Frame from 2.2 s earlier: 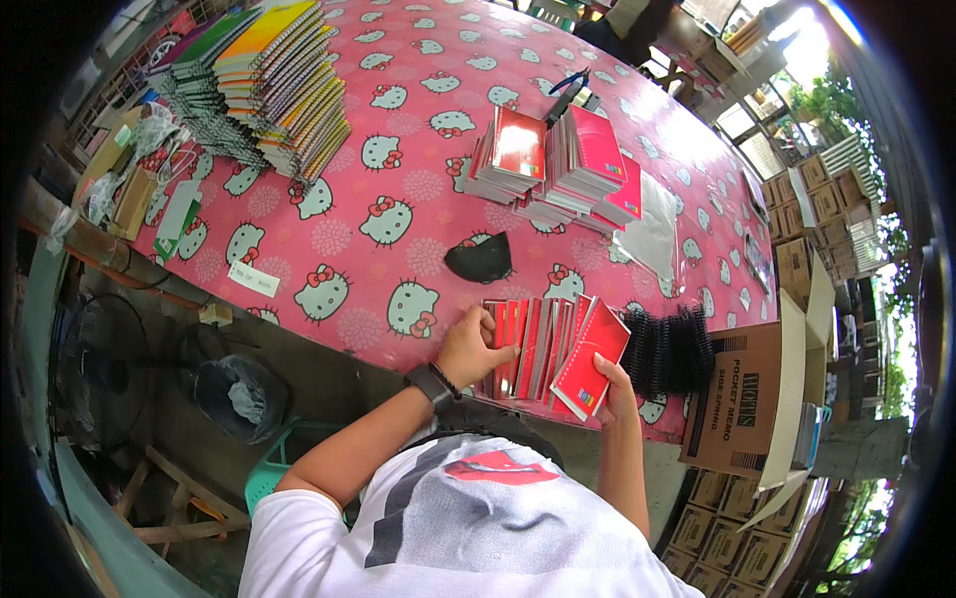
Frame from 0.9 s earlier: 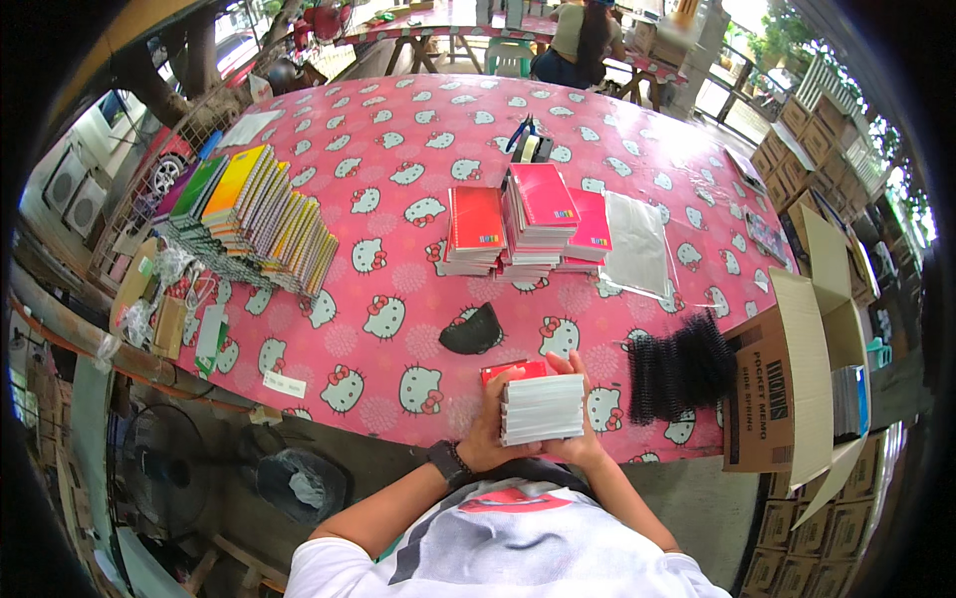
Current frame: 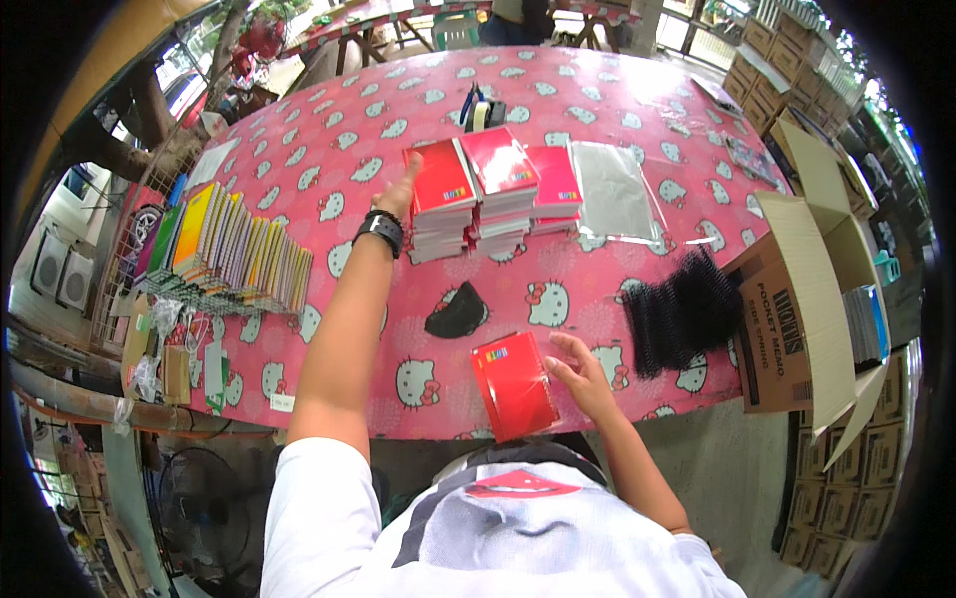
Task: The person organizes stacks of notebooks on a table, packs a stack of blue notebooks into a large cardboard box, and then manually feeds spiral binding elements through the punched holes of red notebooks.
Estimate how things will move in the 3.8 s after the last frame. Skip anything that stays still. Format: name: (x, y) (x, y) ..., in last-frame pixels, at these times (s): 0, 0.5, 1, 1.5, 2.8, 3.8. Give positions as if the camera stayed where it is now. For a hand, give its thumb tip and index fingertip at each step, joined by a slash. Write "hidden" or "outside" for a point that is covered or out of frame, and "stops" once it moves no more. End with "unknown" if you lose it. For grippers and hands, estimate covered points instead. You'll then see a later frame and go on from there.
stack of red notebooks: (514, 384) (513, 385) (533, 375) (536, 379) (546, 362) (516, 368)
left hand: (420, 163)/(393, 186) (485, 370)/(501, 378) (513, 373)/(517, 367) (517, 373)/(510, 363) (463, 334)/(461, 316) (506, 415)/(467, 352)
right hand: (550, 363)/(554, 338) (532, 382)/(530, 356) (566, 364)/(553, 349) (572, 369)/(556, 362) (573, 384)/(564, 342) (543, 394)/(555, 310)

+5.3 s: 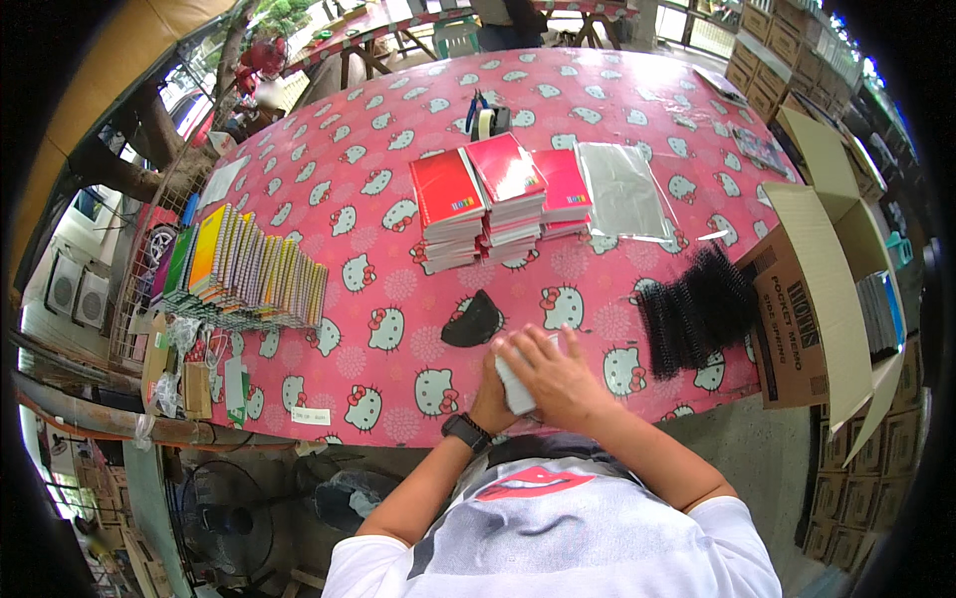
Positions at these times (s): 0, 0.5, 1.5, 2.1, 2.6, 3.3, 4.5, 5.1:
stack of red notebooks: (517, 383) (458, 320) (449, 185) stops
stack of red notebooks: hidden hidden (850, 280) hidden hidden hidden (785, 194) (379, 234)
large open cardboard box: (825, 296) (825, 296) (825, 296) (826, 294) (828, 282) stops
left hand: (545, 404)/(512, 343) (460, 337)/(430, 299) (491, 90)/(473, 68) (754, 255)/(739, 257) (744, 266)/(728, 264) (751, 267)/(733, 260) (617, 145)/(616, 137) (377, 216)/(351, 228)
right hand: (536, 393)/(507, 338) (532, 369)/(552, 261) (871, 415)/(887, 376) (834, 402)/(848, 373) (840, 405)/(849, 387) (845, 396)/(846, 389) (869, 380)/(869, 365) (872, 363)/(866, 357)

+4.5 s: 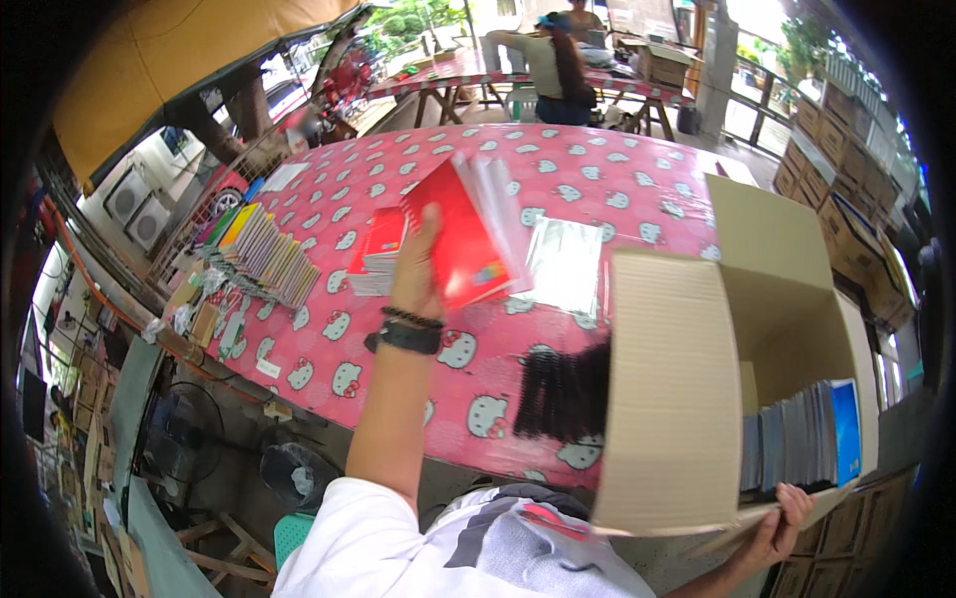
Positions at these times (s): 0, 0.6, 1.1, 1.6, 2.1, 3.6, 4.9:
stack of red notebooks: (466, 232) (355, 257) stops
thick stack of blue notebooks: (814, 435) (814, 435) (814, 435) (814, 435) (835, 425) (822, 417) (830, 429)
left hand: (427, 209)/(456, 204) (365, 243)/(350, 247) (367, 208)/(350, 200) (826, 362)/(802, 360) (849, 400)/(811, 399) (833, 346)/(794, 370) (835, 359)/(802, 374)
right hand: (775, 513)/(783, 494) (798, 494)/(794, 485) (784, 501)/(778, 492) (746, 496)/(747, 488) (733, 519)/(741, 505) (731, 524)/(736, 513) (728, 527)/(731, 520)

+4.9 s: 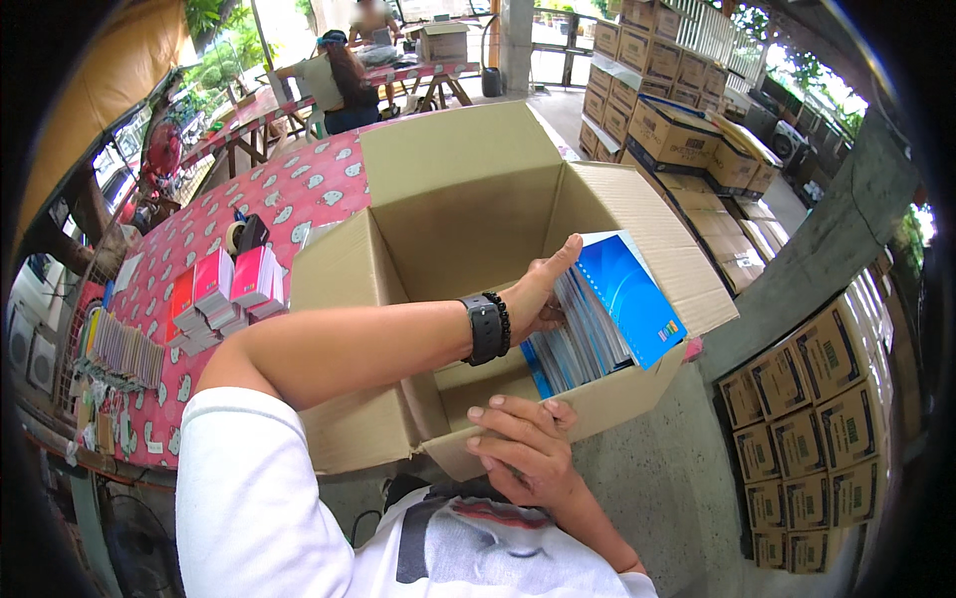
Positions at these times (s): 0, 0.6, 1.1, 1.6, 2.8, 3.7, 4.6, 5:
thick stack of blue notebooks: (615, 303) (618, 301) (621, 302) (603, 292) (210, 411) (251, 415) (264, 414) (270, 408)
left hand: (567, 228)/(570, 262) (560, 234)/(566, 270) (583, 269)/(594, 300) (608, 264)/(570, 249) (192, 416)/(220, 400) (258, 419)/(285, 414) (261, 414)/(283, 398) (266, 414)/(284, 398)
right hand: (490, 453)/(477, 445) (487, 453)/(476, 447) (622, 347)/(637, 311) (665, 341)/(690, 289) (259, 405)/(275, 382) (258, 379)/(275, 340) (225, 456)/(228, 441) (219, 461)/(225, 457)

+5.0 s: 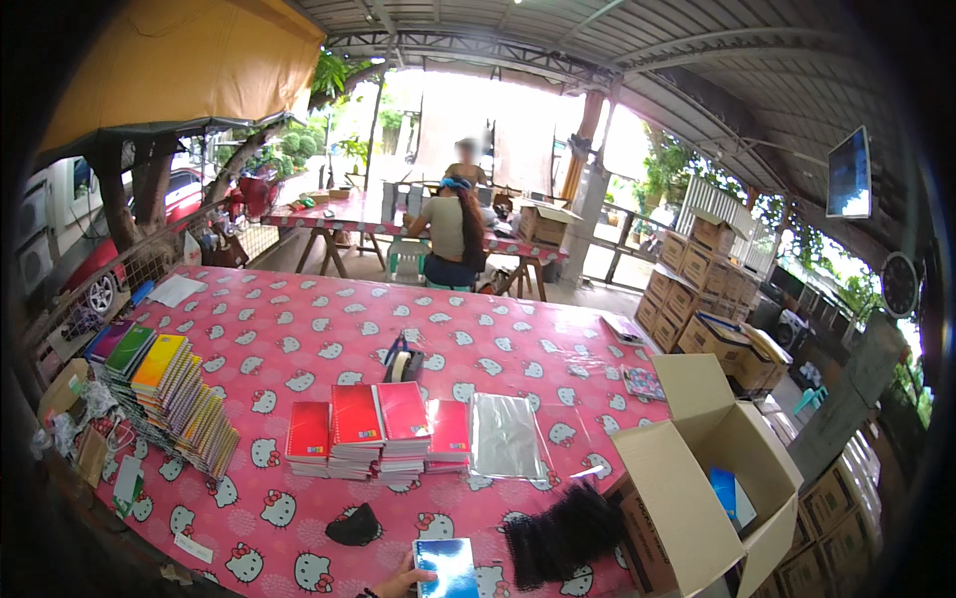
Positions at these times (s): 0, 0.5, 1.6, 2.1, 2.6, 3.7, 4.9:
thick stack of blue notebooks: (445, 570) (436, 562) (432, 585) (419, 584) (404, 567) (458, 582) (467, 512)
left hand: (429, 574)/(436, 557) (428, 566)/(441, 557) (411, 595)/(425, 591) (390, 587)/(405, 584) outside/(377, 565) outside/(472, 570) (457, 504)/(463, 501)
right hand: outside (478, 581)/(477, 570) (452, 595)/(474, 567) (462, 589)/(483, 565) (496, 547)/(517, 496) (476, 587)/(493, 540) (492, 501)/(487, 488)

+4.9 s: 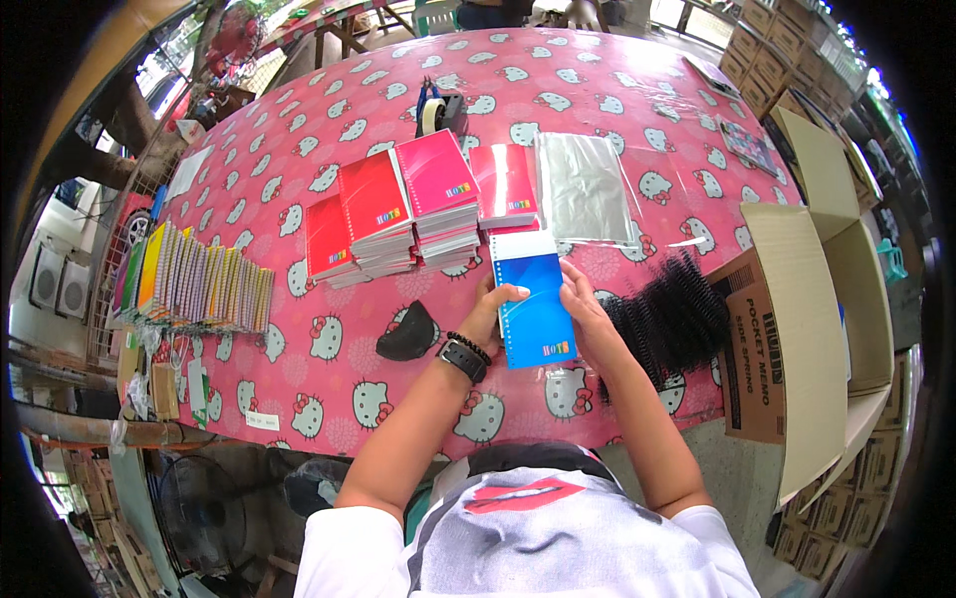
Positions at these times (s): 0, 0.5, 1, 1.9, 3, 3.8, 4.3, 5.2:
thick stack of blue notebooks: (532, 305) (602, 256) (565, 224) (578, 218) stops
short stack of blue notebooks: (836, 338) (836, 338) (836, 338) (836, 338) (836, 338) (807, 341) (795, 341) (772, 336)
pink notebook cover: (502, 182) (502, 182) (521, 195) (522, 173) hidden (804, 237) stops
large open cardboard box: (807, 321) (807, 321) (807, 321) (807, 321) (807, 335) (789, 309) stops
left hand: (521, 288)/(531, 279) (594, 240)/(572, 215) (539, 254)/(529, 230) (491, 466)/(519, 448) (840, 298)/(838, 261) (819, 315)/(793, 285) (812, 326)/(790, 326) (778, 294)/(749, 329)
right hand: (566, 285)/(560, 261) (624, 237)/(626, 225) (567, 197)/(595, 195) (531, 203)/(522, 189) (847, 437)/(870, 400) (825, 428)/(851, 393) (820, 429)/(845, 401) (829, 426)/(849, 403)

